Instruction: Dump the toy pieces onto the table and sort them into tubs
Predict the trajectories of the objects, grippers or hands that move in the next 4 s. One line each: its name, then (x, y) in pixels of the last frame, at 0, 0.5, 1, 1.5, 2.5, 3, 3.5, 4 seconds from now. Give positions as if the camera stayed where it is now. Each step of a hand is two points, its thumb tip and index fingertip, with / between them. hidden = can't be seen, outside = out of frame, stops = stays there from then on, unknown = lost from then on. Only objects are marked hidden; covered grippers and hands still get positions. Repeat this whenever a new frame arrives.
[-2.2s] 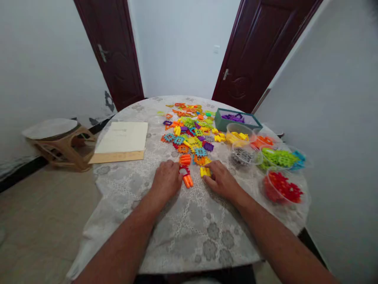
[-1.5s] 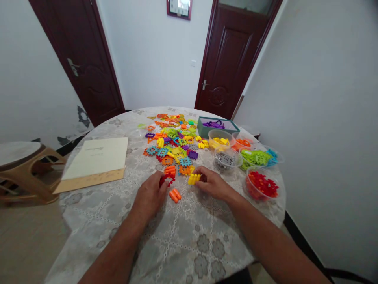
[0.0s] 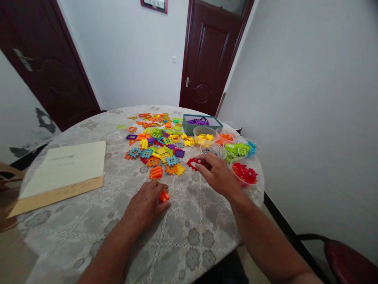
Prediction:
orange ridged block: (164, 196) (165, 187) (165, 185) (182, 158) hidden hidden hidden hidden
orange square lattice piece: (171, 170) (171, 170) (171, 170) (171, 170) (171, 170) (171, 170) (168, 176) (155, 186)
blue square lattice piece: (172, 161) (172, 161) (172, 161) (172, 161) (172, 161) (172, 161) (167, 163) (163, 167)
left hand: (167, 202)/(169, 192) (165, 193)/(166, 173) (164, 192)/(165, 169) (157, 187)/(159, 175) (153, 189)/(155, 181) (155, 192)/(156, 184) (155, 190)/(156, 183) (155, 193)/(157, 184)
right hand: (197, 166)/(194, 162) (246, 164)/(246, 162) (172, 186)/(171, 183) (183, 162)/(181, 159) (229, 128)/(228, 125) (180, 168)/(172, 160) (173, 168)/(173, 166) (170, 177)/(168, 173)

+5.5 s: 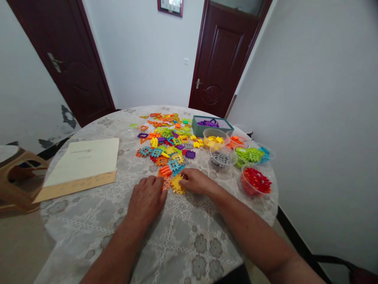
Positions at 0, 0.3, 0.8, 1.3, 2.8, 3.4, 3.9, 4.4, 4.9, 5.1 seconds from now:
yellow flat toothed piece: (178, 185) (178, 186) (166, 179) (153, 175) (169, 179) (214, 132) hidden hidden hidden hidden
small grey toothed piece: hidden hidden hidden hidden hidden (184, 180) (184, 180) (184, 176) (196, 160) (214, 147)
left hand: (164, 190)/(163, 185) (165, 191)/(165, 185) (166, 183)/(167, 178) (155, 175)/(153, 165) (168, 183)/(169, 171) (155, 178)/(155, 169) (153, 182)/(156, 173) (158, 191)/(159, 180) (163, 195)/(161, 184) (165, 196)/(160, 186)
right hand: (182, 182)/(180, 179) (181, 185)/(182, 182) (171, 178)/(169, 172) (182, 172)/(179, 165) (172, 179)/(173, 178) (215, 133)/(215, 129) (214, 136)/(211, 132) (183, 180)/(181, 169) (195, 163)/(193, 157) (215, 152)/(214, 145)

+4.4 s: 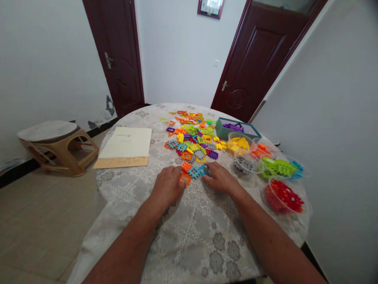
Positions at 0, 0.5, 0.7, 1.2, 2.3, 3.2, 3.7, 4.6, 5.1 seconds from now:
blue square lattice piece: (194, 172) (194, 172) (194, 172) (194, 172) (194, 175) (207, 182) (306, 156) (293, 165) (290, 162)
blue triangle piece: (203, 170) (203, 170) (203, 170) (201, 174) (198, 174) (203, 183) (304, 158) hidden hidden
small grey toothed piece: (207, 173) (223, 160) (242, 151) hidden hidden hidden hidden hidden hidden
left hand: (182, 181)/(183, 171) (186, 186)/(185, 176) (187, 187)/(183, 177) (186, 185)/(183, 179) (187, 185)/(188, 179) (186, 184)/(180, 173) (183, 176)/(176, 170) (183, 174)/(177, 164) (183, 174)/(177, 164)
right hand: (205, 176)/(204, 166) (220, 162)/(219, 156) (241, 155)/(241, 149) (198, 177)/(198, 168) (199, 175)/(197, 169) (212, 185)/(209, 180) (308, 158)/(310, 156) (305, 171)/(301, 168) (304, 167)/(298, 160)

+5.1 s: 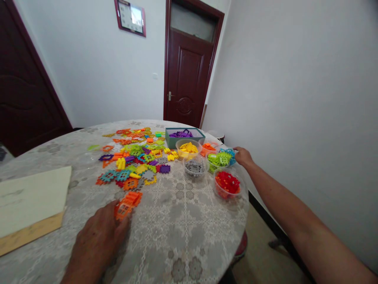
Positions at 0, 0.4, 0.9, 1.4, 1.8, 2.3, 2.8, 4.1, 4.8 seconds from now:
orange ridged block: (132, 199) (132, 199) (131, 200) (134, 201) (127, 207) (131, 200) (126, 202) (131, 213) (184, 164)
orange square lattice piece: (123, 211) (123, 211) (106, 220) (101, 220) (99, 218) (100, 218) (102, 215) (106, 222) (178, 169)
left hand: (124, 214)/(117, 205) (124, 217)/(120, 204) (118, 222)/(115, 204) (109, 225)/(113, 202) (104, 224)/(110, 199) (113, 222)/(111, 197) (112, 213)/(110, 197) (122, 209)/(128, 198) (128, 208)/(131, 203)
right hand: (235, 154)/(231, 150) (213, 169)/(206, 165) (131, 205)/(133, 199) (135, 209)/(132, 199) (127, 216)/(124, 206) (124, 211)/(129, 201) (125, 208)/(124, 209) (122, 206)/(122, 205) (179, 165)/(181, 164)

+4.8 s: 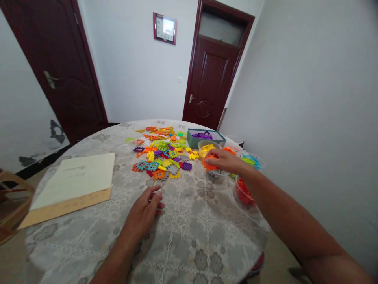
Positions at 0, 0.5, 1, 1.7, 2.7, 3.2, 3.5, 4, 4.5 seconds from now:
bunch of mixed toy pieces: (160, 168) (160, 168) (160, 168) (160, 168) (164, 166) (167, 177) (174, 188) (184, 196) (186, 195)
yellow ridged block: hidden hidden hidden hidden hidden (167, 182) (177, 194) (196, 197) (196, 197)
left hand: (162, 192)/(162, 189) (164, 193)/(162, 191) (163, 193)/(162, 189) (147, 161)/(138, 155) (160, 158)/(155, 157) (162, 168)/(159, 165) (168, 177)/(162, 175) (174, 193)/(169, 180) (188, 215)/(178, 190)
right hand: (205, 162)/(207, 162) (233, 145)/(237, 146) (202, 177)/(196, 169) (178, 168)/(183, 162) (171, 174)/(173, 163) (172, 173)/(172, 165) (175, 173)/(175, 176) (180, 170)/(179, 176) (179, 169)/(177, 174)

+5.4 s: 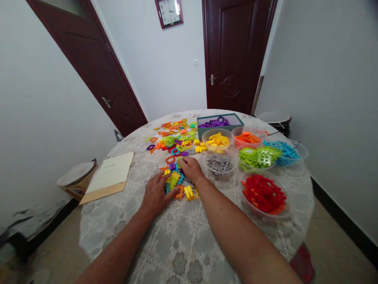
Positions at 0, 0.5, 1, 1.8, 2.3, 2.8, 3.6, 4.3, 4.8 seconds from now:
bunch of mixed toy pieces: (177, 183) (177, 184) (174, 185) (169, 189) stops
yellow ridged block: (189, 192) (189, 192) (189, 192) (189, 192) (183, 198) (193, 187) (185, 180) (181, 182) (183, 178)
yellow ridged block: hidden hidden hidden (159, 183) (151, 180) (158, 182) hidden hidden hidden
lime green flat toothed piece: hidden hidden hidden hidden (154, 177) (150, 174) (163, 179) (166, 182) (160, 179)
left hand: (176, 188)/(171, 176) (176, 191)/(171, 176) (173, 189)/(170, 179) (162, 185)/(164, 177) (152, 179)/(154, 178) (151, 177)/(150, 173) (164, 187)/(167, 176) (166, 190)/(169, 176) (159, 181)/(161, 178)
right hand: (181, 161)/(180, 167) (180, 162)/(180, 168) (181, 172)/(180, 175) (187, 174)/(188, 174) (178, 188)/(174, 175) (190, 194)/(185, 183) (182, 186)/(181, 180) (181, 187)/(179, 180) (183, 182)/(181, 177)

